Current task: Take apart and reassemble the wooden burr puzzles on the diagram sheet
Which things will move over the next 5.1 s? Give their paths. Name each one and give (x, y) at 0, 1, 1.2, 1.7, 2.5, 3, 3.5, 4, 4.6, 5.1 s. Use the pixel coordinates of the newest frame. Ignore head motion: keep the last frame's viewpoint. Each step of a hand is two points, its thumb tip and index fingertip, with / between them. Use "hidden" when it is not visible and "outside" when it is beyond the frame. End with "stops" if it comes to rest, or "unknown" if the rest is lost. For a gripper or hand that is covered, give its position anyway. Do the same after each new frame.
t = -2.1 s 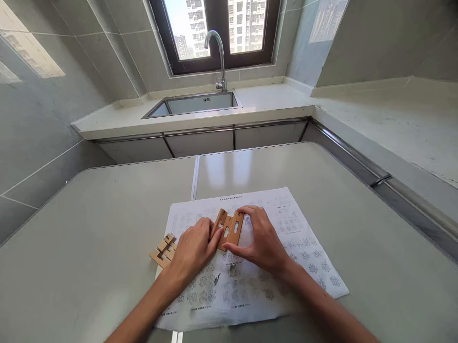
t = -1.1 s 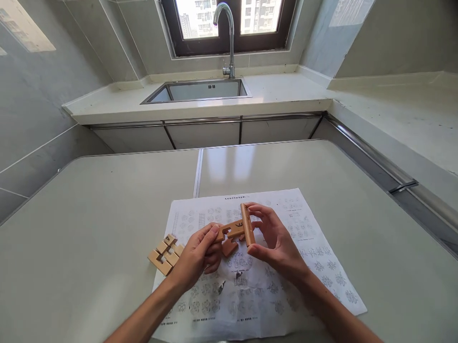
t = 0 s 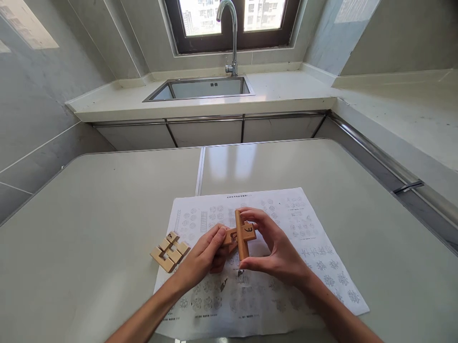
dark wooden notched slat marked 3: (238, 235) (242, 237) (241, 234) (224, 216) (222, 215) (221, 214) (222, 214) (226, 217) (228, 217) (236, 228)
dark wooden slat with oval slot: (241, 236) (234, 242) (233, 240) (222, 220) (222, 221) (220, 219) (222, 221) (220, 223) (220, 223) (240, 238)
dark wooden notched slat: (233, 245) hidden hidden (236, 240) (246, 229) (250, 221) (248, 216) (242, 232) (241, 231) (234, 237)
left hand: (230, 228)/(225, 245) (232, 232)/(241, 240) (230, 231)/(236, 238) (219, 221)/(216, 239) (220, 223)/(226, 231) (222, 222)/(227, 228) (224, 224)/(230, 229) (227, 230)/(235, 230) (228, 230)/(235, 235) (235, 248)/(232, 263)
right hand: (238, 263)/(240, 218) (231, 274)/(235, 222) (232, 274)/(236, 218) (244, 236)/(239, 226) (246, 230)/(248, 226) (250, 222)/(254, 228) (259, 218)/(250, 216) (253, 230)/(243, 228) (252, 229)/(241, 226) (247, 233)/(243, 240)

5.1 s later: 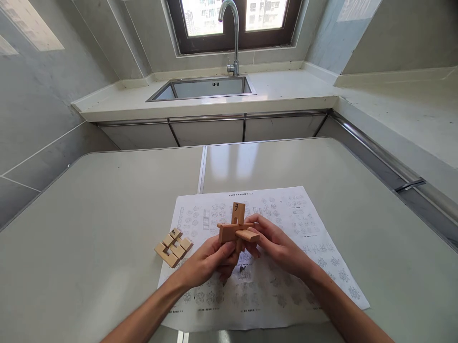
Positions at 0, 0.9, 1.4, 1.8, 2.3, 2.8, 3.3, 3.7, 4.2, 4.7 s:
dark wooden notched slat marked 3: (238, 223) (244, 222) (275, 193) (292, 193) stops
dark wooden slat with oval slot: (241, 232) (249, 221) (275, 193) (292, 193) stops
dark wooden notched slat: (235, 232) (241, 220) (275, 193) (292, 193) (293, 197) stops
light wooden notched bar marked 1: (167, 255) (167, 255) (167, 255) (167, 255) (167, 255) (167, 255) (169, 258) (169, 255) (202, 244) (224, 235)
light wooden notched bar marked 2: (174, 247) (174, 247) (174, 247) (174, 247) (174, 247) (174, 247) (175, 249) (174, 245) (210, 243) (231, 233)
light wooden notched bar marked 3: (181, 239) (181, 239) (181, 239) (181, 239) (181, 239) (181, 239) (182, 242) (182, 237) (218, 235) (239, 231)
left hand: (237, 243)/(233, 257) (242, 243)/(246, 256) (250, 254)/(251, 255) (252, 259)/(253, 261) (253, 263)/(252, 263) (254, 263)/(253, 264) (187, 255)/(178, 243) (187, 250)/(170, 232) (218, 252)/(212, 225) (238, 250)/(231, 211)
right hand: (248, 228)/(245, 235) (253, 218)/(248, 224) (286, 194)/(281, 201) (303, 193)/(302, 202) (302, 193)/(303, 202) (322, 195)/(321, 201) (253, 229)/(256, 236) (251, 231)/(255, 239) (253, 229)/(256, 238) (242, 241)/(243, 235)

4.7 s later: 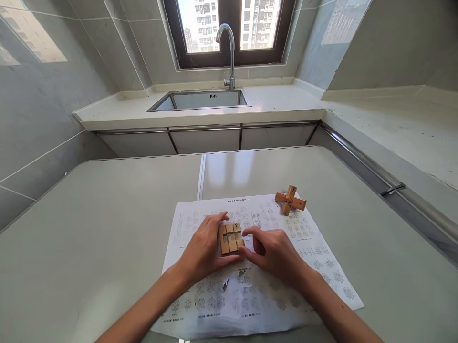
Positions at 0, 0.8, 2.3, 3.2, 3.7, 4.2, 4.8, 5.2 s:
light wooden notched bar marked 1: (224, 240) (223, 242) (231, 251) (230, 251) (230, 251) (226, 242) (220, 229) (220, 230)
light wooden notched bar marked 2: (231, 238) (223, 237) (223, 237) (223, 237) (223, 237) (223, 237) (223, 237) (222, 233)
light wooden notched bar marked 3: (238, 236) (233, 237) (231, 243) (231, 243) (230, 243) (225, 234) (217, 222) (218, 223)
left hand: (238, 254)/(231, 216) (230, 257)/(224, 223) (231, 269)/(231, 234) (231, 268)/(229, 236) (231, 269)/(230, 237) (231, 261)/(225, 229) (226, 244)/(216, 217) (227, 245)/(216, 218)
right hand: (242, 246)/(243, 239) (242, 241)/(232, 234) (238, 239)/(238, 242) (238, 239)/(238, 242) (237, 239)/(238, 243) (241, 233)/(239, 231) (238, 247)/(238, 243) (234, 248)/(237, 234)

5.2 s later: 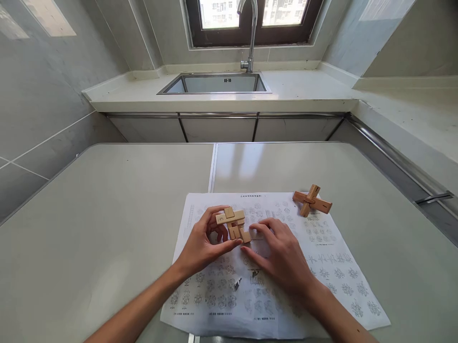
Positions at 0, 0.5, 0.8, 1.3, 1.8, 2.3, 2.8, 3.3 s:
light wooden notched bar marked 1: (232, 224) (232, 224) (235, 229) (240, 238) (243, 242) (241, 240) (242, 244) (248, 237)
light wooden notched bar marked 2: (244, 233) (250, 230) (253, 230) (246, 232) (244, 237) (242, 237) (243, 245) (247, 237)
light wooden notched bar marked 3: (230, 217) (231, 218) (234, 221) (237, 230) (240, 236) (239, 234) (240, 240) (246, 236)
left hand: (241, 242)/(230, 212) (242, 243)/(231, 211) (244, 247)/(234, 214) (241, 255)/(241, 223) (245, 258)/(249, 227) (246, 265)/(243, 223) (247, 269)/(248, 226) (246, 268)/(246, 217)
right hand: (246, 244)/(250, 230) (256, 233)/(251, 225) (258, 235)/(253, 227) (256, 242)/(249, 234) (254, 247)/(247, 241) (256, 241)/(250, 232) (255, 240)/(253, 250) (259, 232)/(263, 256)

